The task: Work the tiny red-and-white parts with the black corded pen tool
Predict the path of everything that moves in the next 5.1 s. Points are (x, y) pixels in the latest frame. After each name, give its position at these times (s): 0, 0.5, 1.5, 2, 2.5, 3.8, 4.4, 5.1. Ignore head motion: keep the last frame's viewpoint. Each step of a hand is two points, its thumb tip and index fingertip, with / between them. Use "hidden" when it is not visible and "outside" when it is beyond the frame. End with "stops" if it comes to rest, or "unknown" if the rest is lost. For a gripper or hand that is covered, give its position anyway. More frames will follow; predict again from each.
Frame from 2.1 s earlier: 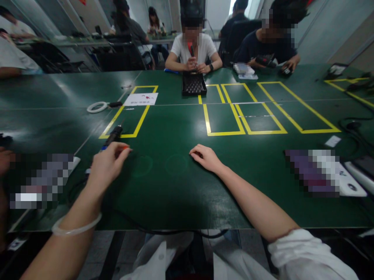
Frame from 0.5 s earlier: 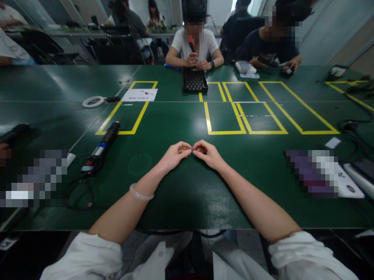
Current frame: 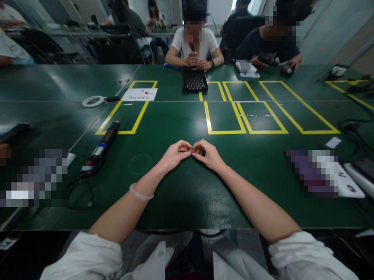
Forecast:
black corded electric screwdriver with blue band: (102, 145) (102, 145) (102, 145) (102, 145) hidden (204, 137) stops
left hand: (193, 153)/(191, 149) (193, 152)/(193, 148) (192, 151)/(191, 149) (143, 154)/(141, 143) unknown

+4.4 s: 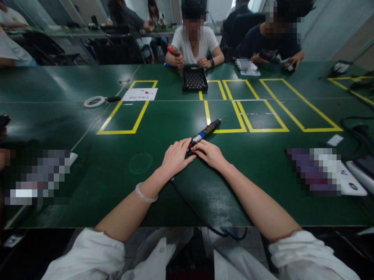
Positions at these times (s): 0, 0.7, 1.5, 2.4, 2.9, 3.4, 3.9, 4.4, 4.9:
black corded electric screwdriver with blue band: (202, 135) (201, 135) (139, 142) (89, 149) stops
tiny red-and-white switch part: (193, 149) (192, 149) (131, 160) (79, 167) (154, 144) (193, 148) stops
left hand: (195, 155)/(192, 139) (195, 152)/(194, 139) (134, 161)/(129, 149) (86, 167)/(80, 169) (155, 148)/(155, 145) (194, 149)/(195, 141) (191, 146)/(194, 148) (194, 152)/(193, 151) (193, 152)/(192, 149)

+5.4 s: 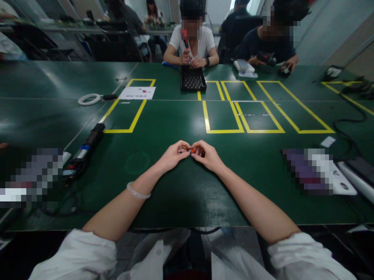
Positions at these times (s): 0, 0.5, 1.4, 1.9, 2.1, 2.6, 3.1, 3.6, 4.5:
black corded electric screwdriver with blue band: (86, 147) (86, 147) (86, 147) (86, 147) (86, 147) (84, 149) (141, 138) (198, 138) (200, 139)
left hand: (191, 154)/(190, 149) (192, 151)/(193, 150) (191, 154)/(190, 149) (164, 154)/(168, 145) (116, 156)/(111, 146) (87, 165)/(77, 160) (136, 157)/(131, 146) (187, 155)/(188, 142) (187, 157)/(190, 142)

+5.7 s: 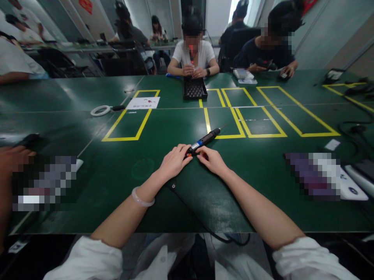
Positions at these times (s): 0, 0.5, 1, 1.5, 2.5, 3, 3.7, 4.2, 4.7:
black corded electric screwdriver with blue band: (200, 143) (198, 146) (144, 150) (92, 159) stops
tiny red-and-white switch part: (190, 155) (187, 159) (137, 167) (88, 177) (186, 133) (192, 146) (194, 156) (192, 158) (191, 158)
left hand: (192, 158)/(192, 146) (190, 162)/(192, 148) (140, 167)/(136, 156) (92, 174)/(81, 168) (187, 136)/(188, 134) (194, 151)/(195, 148) (192, 152)/(193, 156) (190, 155)/(192, 158) (191, 161)/(191, 157)
right hand: (199, 157)/(196, 154) (200, 156)/(197, 153) (199, 157)/(197, 157) (198, 158)/(197, 159) (197, 157)/(199, 162) (197, 157)/(199, 160) (195, 159)/(196, 156) stops

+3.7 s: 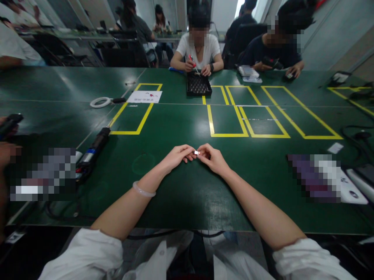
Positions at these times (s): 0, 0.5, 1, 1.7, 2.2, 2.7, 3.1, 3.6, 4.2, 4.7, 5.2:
black corded electric screwdriver with blue band: (91, 152) (91, 152) (91, 152) (91, 152) (91, 152) (93, 152) (103, 148) (172, 137) (206, 140) stops
left hand: (195, 149)/(196, 153) (193, 152)/(195, 156) (194, 158)/(194, 155) (194, 159)/(193, 155) (165, 150)/(165, 140) (94, 172)/(80, 170) (104, 170)/(95, 164) (166, 158)/(164, 147) (191, 158)/(195, 147) (193, 159)/(195, 147) (197, 157)/(193, 147)

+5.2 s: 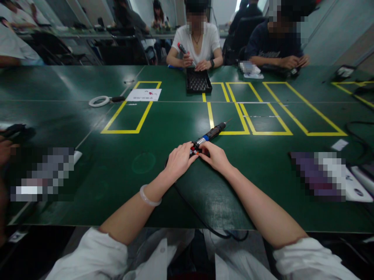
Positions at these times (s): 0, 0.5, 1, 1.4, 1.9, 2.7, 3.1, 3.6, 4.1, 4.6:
black corded electric screwdriver with blue band: (206, 138) (205, 138) (193, 139) (136, 142) (101, 145) stops
tiny red-and-white switch part: (196, 152) (196, 154) (183, 155) (130, 160) (97, 163) (192, 144) (196, 154) stops
left hand: (197, 155)/(193, 145) (197, 155)/(199, 141) (185, 157)/(185, 143) (133, 160)/(126, 150) (100, 164)/(90, 158) (193, 147)/(193, 146) (196, 155)/(196, 152) (193, 152)/(195, 154) (196, 157)/(195, 153) (196, 157)/(194, 153)

